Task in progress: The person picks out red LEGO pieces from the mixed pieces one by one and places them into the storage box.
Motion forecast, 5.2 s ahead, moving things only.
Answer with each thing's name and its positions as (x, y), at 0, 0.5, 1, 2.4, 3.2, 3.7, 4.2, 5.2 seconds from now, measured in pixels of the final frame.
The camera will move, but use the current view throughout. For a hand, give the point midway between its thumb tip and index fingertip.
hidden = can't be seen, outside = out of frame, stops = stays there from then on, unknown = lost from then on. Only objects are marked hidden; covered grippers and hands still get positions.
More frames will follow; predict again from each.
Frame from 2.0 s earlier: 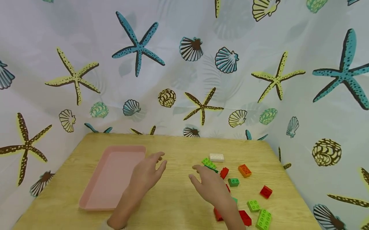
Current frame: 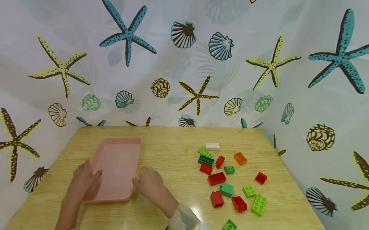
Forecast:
pink plastic tray: (114, 169) (114, 169) (113, 169) (127, 165) (148, 164) (160, 169) (168, 173) (170, 176)
left hand: (100, 163) (97, 165) (94, 169) (107, 165) (128, 163) (141, 167) (148, 171) (152, 175)
right hand: (141, 178) (141, 177) (140, 181) (155, 176) (174, 175) (186, 180) (193, 184) (196, 187)

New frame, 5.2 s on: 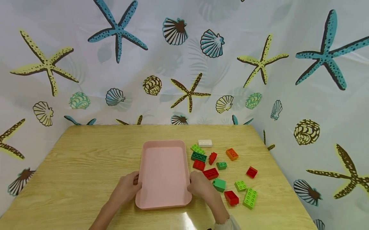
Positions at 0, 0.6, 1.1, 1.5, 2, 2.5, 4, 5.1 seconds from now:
long red LEGO brick: (210, 174) (210, 174) (210, 174) (208, 174) (207, 174) (205, 170) (180, 170) (172, 184)
right hand: (190, 183) (198, 165) (206, 170) (207, 171) (207, 173) (204, 168) (181, 168) (173, 181)

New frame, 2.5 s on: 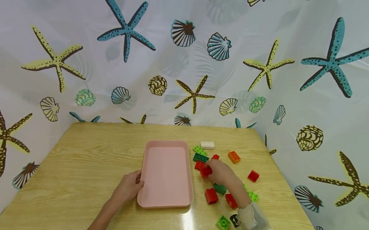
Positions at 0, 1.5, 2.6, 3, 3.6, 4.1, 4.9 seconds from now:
long red LEGO brick: (208, 171) (184, 171) (175, 184) stops
right hand: (206, 170) (184, 169) (176, 181) (176, 182) (176, 182) (177, 174) (196, 164)

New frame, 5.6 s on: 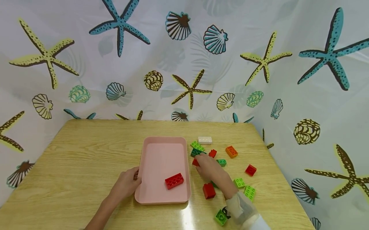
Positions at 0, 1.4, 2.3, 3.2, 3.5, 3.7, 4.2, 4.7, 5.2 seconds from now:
sloped red LEGO brick: (197, 162) (196, 167) (189, 156) (176, 162) stops
right hand: (196, 162) (196, 165) (189, 155) (176, 161) (176, 161) (176, 162) (175, 163) (174, 162) (182, 157)

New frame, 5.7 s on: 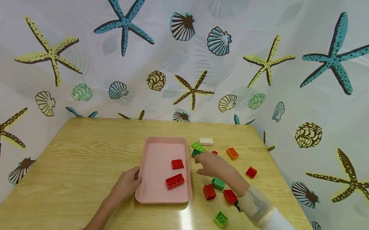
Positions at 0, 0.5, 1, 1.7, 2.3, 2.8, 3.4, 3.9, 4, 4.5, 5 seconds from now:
tall red LEGO brick: (209, 192) (209, 192) (209, 192) (210, 194) (210, 195) (207, 192) (198, 177) (185, 171) (183, 170) (174, 167) (160, 174)
right hand: (197, 166) (202, 174) (204, 180) (205, 184) (205, 187) (205, 186) (199, 173) (186, 168) (184, 167) (174, 165) (162, 171)

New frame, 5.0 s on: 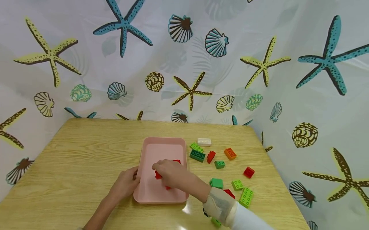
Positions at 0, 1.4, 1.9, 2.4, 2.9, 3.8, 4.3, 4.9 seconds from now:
tall red LEGO brick: (159, 174) (151, 188) (150, 190) (152, 187) stops
right hand: (161, 171) (151, 183) (149, 184) (149, 183) (152, 180) (174, 175) (185, 177) (198, 178)

